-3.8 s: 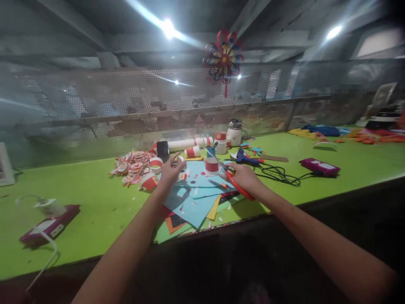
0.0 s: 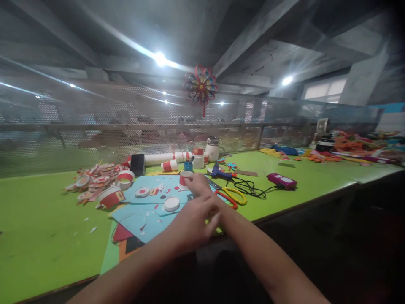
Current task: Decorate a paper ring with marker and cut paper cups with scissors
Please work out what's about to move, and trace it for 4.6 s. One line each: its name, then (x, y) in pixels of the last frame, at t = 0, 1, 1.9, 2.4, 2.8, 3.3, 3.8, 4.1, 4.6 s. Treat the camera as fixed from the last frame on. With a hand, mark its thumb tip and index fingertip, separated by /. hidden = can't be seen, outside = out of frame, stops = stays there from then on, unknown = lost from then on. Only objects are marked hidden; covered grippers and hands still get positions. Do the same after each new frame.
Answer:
red and yellow scissors: (225, 193) (218, 191) (184, 248) (176, 246) (178, 246) (177, 246) (177, 247) stops
white paper cup base: (171, 203) (164, 186) (154, 184) (159, 188) (159, 189) stops
left hand: (211, 209)/(213, 212) (171, 192)/(174, 182) (153, 180)/(169, 175) (159, 184)/(175, 183) (159, 184)/(175, 181) (161, 183)/(176, 182) (163, 183)/(176, 185) (166, 183)/(175, 189) (167, 183)/(175, 190)
right hand: (187, 179)/(188, 175) (222, 193)/(222, 190) (193, 256)/(193, 242) (183, 250)/(186, 234) (186, 248)/(186, 236) (185, 251)/(188, 234) (185, 253)/(187, 234) (185, 253)/(186, 236) (185, 253)/(186, 240)

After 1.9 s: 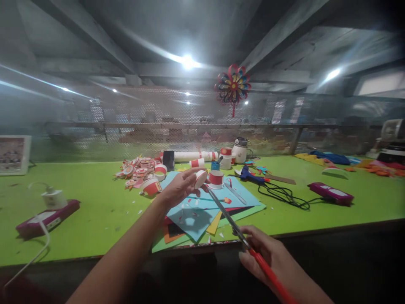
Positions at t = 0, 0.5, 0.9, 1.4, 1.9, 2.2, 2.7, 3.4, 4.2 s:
red and yellow scissors: (246, 242) (237, 239) (238, 240) (236, 240) (235, 240) (235, 241) (236, 243) (236, 244) (242, 247)
white paper cup base: (201, 178) (204, 183) (204, 183) (204, 184) (205, 186) (205, 186) (205, 186) (207, 187) (208, 188)
left hand: (197, 175)/(208, 172) (202, 179)/(213, 181) (203, 179)/(212, 178) (203, 179)/(212, 180) (205, 179)/(213, 183) (208, 180)/(212, 186) (208, 179)/(212, 188) (208, 181)/(212, 191) (206, 194)/(216, 186)
right hand: (238, 254)/(234, 241) (226, 246)/(225, 231) (228, 245)/(225, 233) (228, 247)/(226, 232) (228, 249)/(226, 232) (227, 249)/(225, 233) (227, 250)/(225, 237) (229, 249)/(225, 242) (232, 248)/(229, 247)

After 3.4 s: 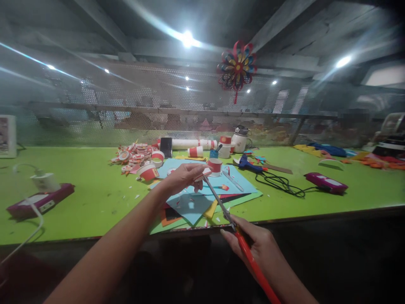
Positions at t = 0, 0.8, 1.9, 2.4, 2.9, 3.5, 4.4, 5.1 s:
red and yellow scissors: (235, 228) (236, 230) (245, 236) stops
white paper cup base: (205, 173) (206, 174) (204, 179) stops
left hand: (206, 167)/(210, 177) (204, 180)/(214, 173) (197, 184)/(214, 176) stops
right hand: (225, 232)/(221, 225) (228, 231)/(225, 230) (248, 252)/(235, 243) (248, 251)/(236, 237) (247, 251)/(235, 240) (246, 252)/(238, 244) (245, 252)/(231, 236) (243, 250)/(229, 232)

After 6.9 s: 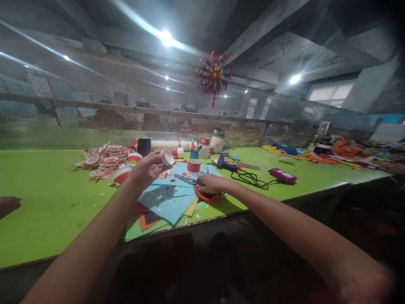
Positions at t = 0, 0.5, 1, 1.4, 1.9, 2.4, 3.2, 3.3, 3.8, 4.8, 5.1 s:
red and yellow scissors: (201, 185) (198, 187) (199, 186) (199, 186) (199, 186) (197, 187) (214, 197) stops
white paper cup base: (168, 158) (170, 162) (175, 165) (166, 161) (171, 163) (178, 166) (179, 163) stops
left hand: (164, 155)/(167, 153) (170, 161)/(172, 152) (174, 166)/(176, 157) (165, 159)/(166, 159) (171, 164)/(171, 158) (182, 172)/(183, 156) (185, 172)/(186, 153) stops
right hand: (198, 189)/(198, 184) (204, 188)/(205, 186) (222, 181)/(222, 179) (222, 182)/(222, 180) (218, 184)/(219, 181) (198, 190)/(198, 184) (204, 201)/(206, 193) (204, 203)/(204, 193) (205, 205)/(205, 196) (207, 201)/(204, 191) (210, 202)/(203, 193)

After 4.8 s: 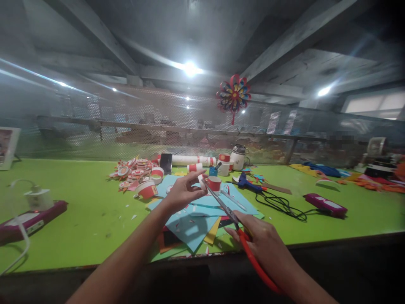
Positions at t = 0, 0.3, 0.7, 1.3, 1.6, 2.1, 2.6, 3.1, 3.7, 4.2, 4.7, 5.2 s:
red and yellow scissors: (239, 225) (239, 226) (241, 230) (258, 240) (259, 252) (258, 258) (257, 257) (257, 258) (258, 258) (260, 256) (265, 260) (270, 264)
white paper cup base: (202, 182) (203, 183) (204, 185) (205, 189) (204, 194) (201, 201) (200, 203) (200, 204) (201, 206) (203, 207) (204, 205) (206, 202)
left hand: (209, 192)/(209, 172) (209, 193)/(210, 173) (209, 195)/(209, 176) (202, 193)/(213, 186) (200, 192)/(211, 197) (200, 196)/(208, 207) (201, 195)/(206, 211) (200, 198)/(213, 209) (201, 198)/(213, 212) (203, 198)/(209, 215) (206, 197)/(211, 212) (204, 195)/(217, 197)
right hand: (231, 227)/(227, 215) (235, 230)/(226, 216) (238, 232)/(228, 222) (266, 253)/(245, 240) (268, 267)/(247, 257) (264, 260)/(246, 267) (269, 275)/(248, 265) (268, 277)/(247, 267) (265, 268)/(248, 263) (265, 270)/(250, 272) unknown

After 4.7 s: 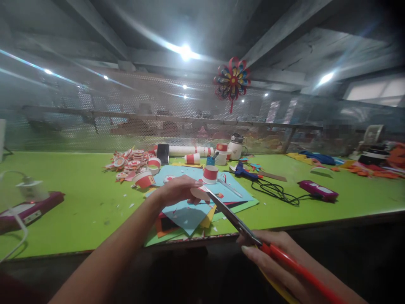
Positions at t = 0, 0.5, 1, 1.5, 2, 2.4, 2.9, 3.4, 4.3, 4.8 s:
red and yellow scissors: (257, 241) (261, 244) (246, 245) (248, 245) (248, 246) (248, 246) (248, 246) (245, 250) (245, 241) (244, 232)
white paper cup base: (200, 193) (202, 189) (206, 186) (206, 186) (206, 188) (206, 187) (204, 187) (206, 185) (204, 180) (204, 179)
left hand: (202, 185)/(207, 199) (199, 183)/(213, 184) (203, 186)/(214, 180) (206, 189)/(214, 185) (205, 189)/(212, 186) (205, 188)/(213, 186) (204, 188)/(213, 185) (204, 191)/(212, 183) (212, 190)/(208, 176) (210, 188)/(207, 175)

